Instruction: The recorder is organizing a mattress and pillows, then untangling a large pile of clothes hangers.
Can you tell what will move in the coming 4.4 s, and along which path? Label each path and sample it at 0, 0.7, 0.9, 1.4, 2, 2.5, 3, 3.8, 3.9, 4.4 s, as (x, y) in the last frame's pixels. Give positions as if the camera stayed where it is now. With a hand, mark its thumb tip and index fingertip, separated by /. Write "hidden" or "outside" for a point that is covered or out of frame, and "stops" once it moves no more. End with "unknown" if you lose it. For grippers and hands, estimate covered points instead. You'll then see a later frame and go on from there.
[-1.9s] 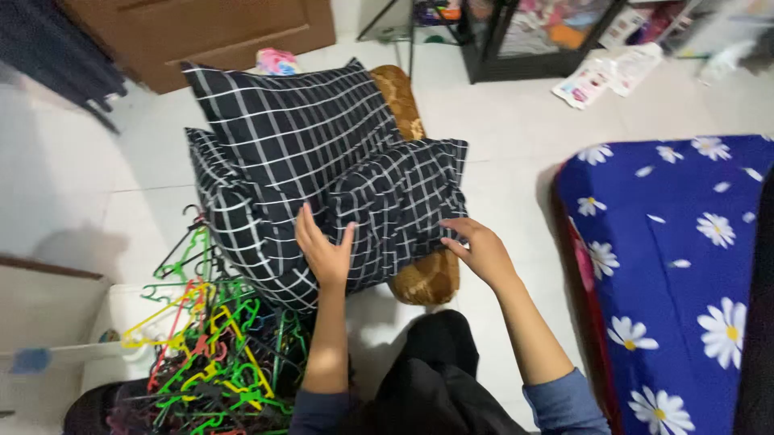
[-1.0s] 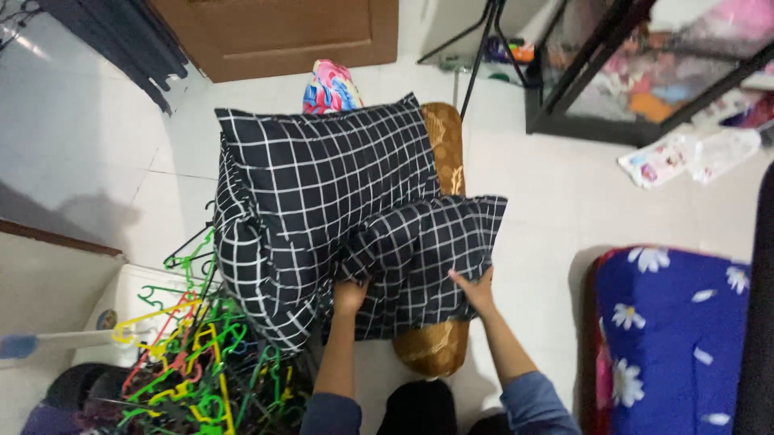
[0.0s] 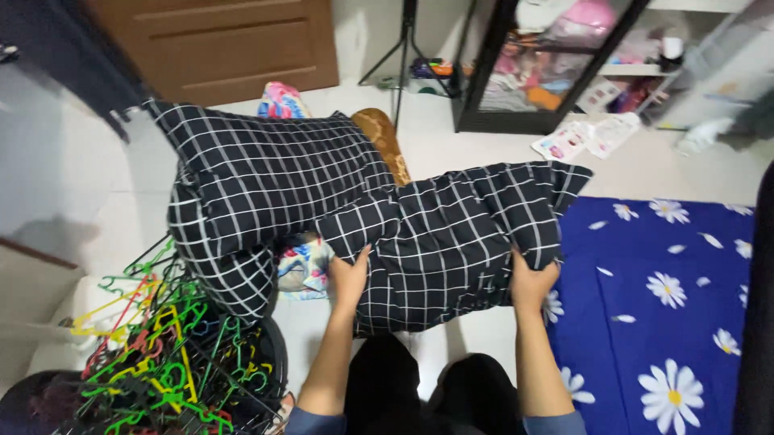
black checked pillow with wrinkled cover: (445, 248) (675, 340) (719, 369) (661, 365) (653, 365) (643, 343) stops
long black checked pillow: (272, 172) (272, 172) (272, 172) (272, 172) (272, 172) (272, 172) (272, 172) (314, 205) (322, 218) (400, 201)
left hand: (365, 247)/(341, 250) (593, 271)/(571, 252) (672, 286)/(649, 268) (673, 358)/(685, 323) (635, 350)/(651, 321) (417, 257)/(409, 233) (275, 219)/(231, 209) (309, 257)/(288, 235) (317, 285)/(294, 252) (357, 315)/(348, 268)
right hand: (513, 247)/(534, 239) outside outside (709, 416)/(755, 428) (691, 404)/(726, 408) (608, 333)/(621, 321) (420, 267)/(414, 257) (388, 236)/(365, 251) (387, 232)/(367, 249) (459, 249)/(448, 241)

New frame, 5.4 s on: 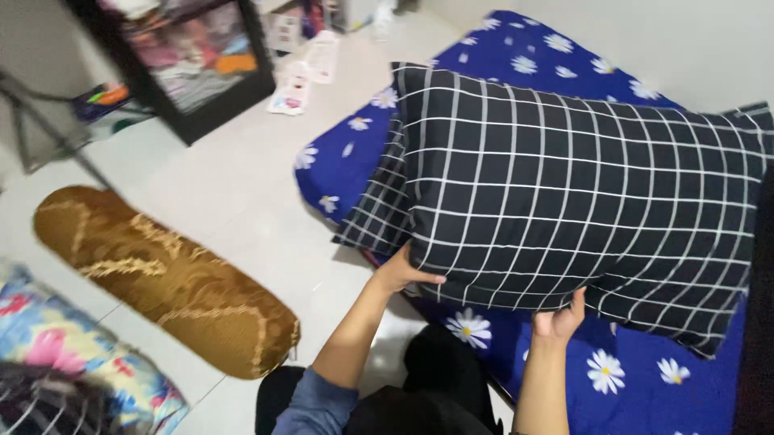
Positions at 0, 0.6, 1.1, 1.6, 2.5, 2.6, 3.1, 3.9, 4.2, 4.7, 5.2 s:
long black checked pillow: (574, 205) (722, 340) (698, 354) (643, 333) stops
plump black checked pillow: (48, 405) (48, 405) (48, 405) (48, 405) (48, 405) (48, 405) (30, 396) (166, 311) (159, 335) (165, 334) (299, 172)
left hand: (441, 284)/(439, 233) (592, 293)/(587, 264) (559, 304)/(565, 277) (503, 281)/(500, 249) (74, 402)/(27, 403) (56, 421)/outside (87, 423)/(56, 428) (211, 374)/(210, 355) (114, 415)/outside (119, 408)/(108, 414) (208, 268)/(191, 254)
right hand: (583, 283)/(573, 264) (701, 392)/(695, 373) (682, 393)/(670, 400) (610, 280)/(662, 286) (157, 334)/(142, 302) (123, 362)/(103, 336) (147, 363)/(126, 350) (214, 300)/(251, 268) (218, 345)/(225, 308) (188, 337)/(201, 306) (365, 244)/(381, 224)

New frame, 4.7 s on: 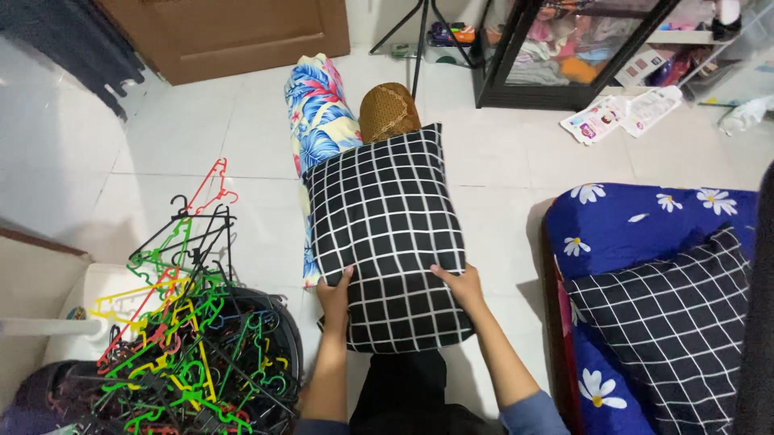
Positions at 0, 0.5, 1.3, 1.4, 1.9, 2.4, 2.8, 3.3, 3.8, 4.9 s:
plump black checked pillow: (389, 239) (647, 232) outside outside outside stops
brown patterned bolster: (389, 115) (389, 115) (389, 115) (389, 115) (389, 115) (389, 115) (389, 115) (408, 166) (398, 161) hidden
cream floral bolster: (322, 127) (322, 127) (322, 127) (322, 127) (322, 127) (322, 127) (322, 127) (338, 110) (328, 128) hidden
left hand: (351, 269)/(337, 262) (532, 253)/(521, 228) (752, 396)/outside (741, 391)/(768, 370) (589, 310)/(602, 286) (412, 256)/(408, 237) (382, 252)/(378, 237) (359, 235)/(334, 223) (348, 241)/(335, 241) outside
right hand: (431, 268)/(446, 251) (672, 353)/(692, 346) outside outside outside (521, 265)/(537, 247) (446, 253)/(456, 246) (419, 239)/(460, 236) (423, 236)/(434, 242) outside

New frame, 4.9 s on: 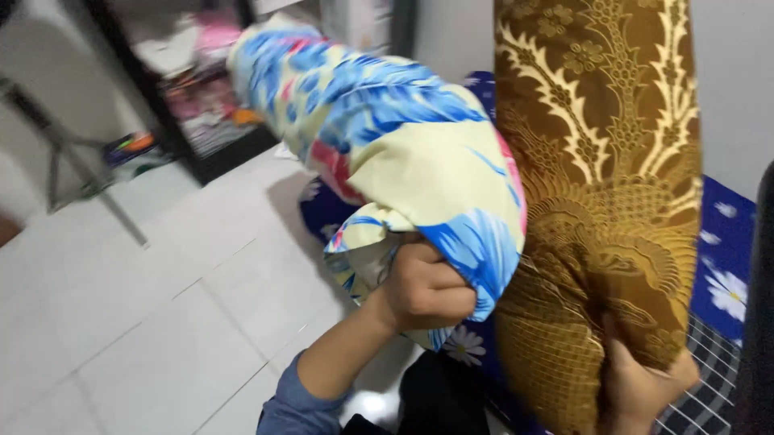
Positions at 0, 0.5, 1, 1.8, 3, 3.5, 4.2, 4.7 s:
brown patterned bolster: (593, 205) (666, 324) (663, 308) (672, 318) outside outside outside outside
cream floral bolster: (399, 163) (534, 220) (523, 210) (519, 209) (761, 356) (762, 359) outside outside
left hand: (471, 291)/(463, 298) (502, 277)/(514, 228) (498, 298)/(500, 251) (589, 253)/(562, 194) outside outside outside (756, 354)/(740, 373)
right hand: (608, 316)/(631, 303) (649, 380)/(670, 397) (623, 378)/(640, 385) (694, 386)/(703, 394) outside outside outside outside

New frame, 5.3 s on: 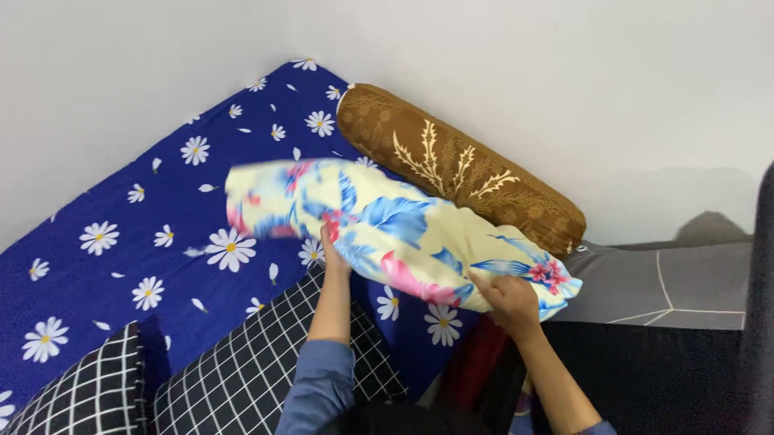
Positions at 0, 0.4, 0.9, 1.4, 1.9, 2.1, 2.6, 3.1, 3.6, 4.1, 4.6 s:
plump black checked pillow: (85, 393) (85, 393) (85, 393) (85, 393) (85, 393) outside (78, 397) (328, 335) (335, 342) (431, 235) (430, 222)
cream floral bolster: (399, 232) (420, 205) (420, 215) stops
left hand: (325, 222)/(342, 215) (413, 223)/(392, 201) (417, 243)/(401, 225) (288, 322)/(273, 305) outside outside outside (294, 422)/(280, 393) (239, 402)/(220, 391) (342, 262)/(309, 236) (387, 248)/(361, 256)
right hand: (487, 295)/(467, 275) (488, 294)/(483, 262) (480, 285)/(481, 251) (429, 272)/(433, 252) (320, 320)/(318, 303) (290, 334)/(286, 318) (295, 262)/(293, 260) (431, 251)/(415, 268) (417, 297)/(424, 281) (505, 275)/(517, 270) (504, 267)/(518, 261)

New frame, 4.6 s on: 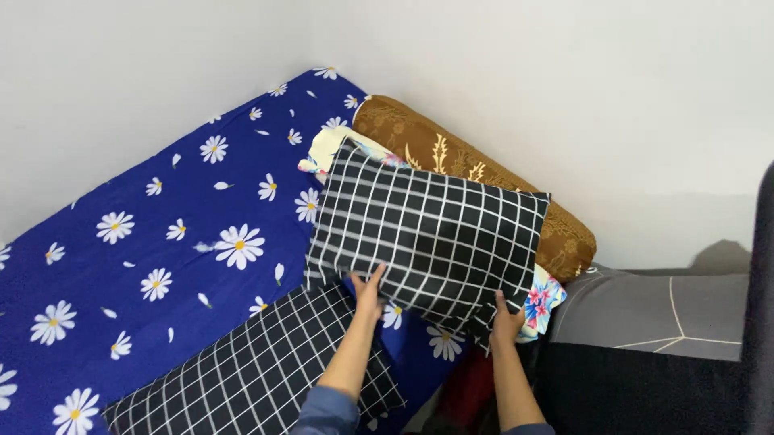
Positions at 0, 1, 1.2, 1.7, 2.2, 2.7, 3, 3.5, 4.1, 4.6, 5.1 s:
long black checked pillow: (254, 375) (254, 375) (254, 375) (254, 375) (254, 375) (254, 375) (254, 375) (254, 375) (274, 392) (271, 352) (424, 207)
plump black checked pillow: (426, 239) (467, 208) (454, 210) (475, 182) (460, 195) stops
left hand: (379, 262)/(355, 268) (437, 194)/(384, 181) (419, 202)/(373, 199) (430, 187)/(387, 175) (403, 198)/(385, 174) (409, 221)/(425, 191) (410, 227)/(423, 195) (254, 361)/(233, 340) outside outside (248, 226)/(230, 213)
right hand: (497, 290)/(512, 285) (529, 272)/(544, 272) (513, 274)/(518, 269) (538, 245)/(567, 236) (525, 254)/(535, 248) (515, 258)/(551, 227) (503, 260)/(515, 223) (353, 299)/(349, 279) (338, 352)/(364, 328) (347, 324)/(360, 298) (534, 267)/(545, 271)

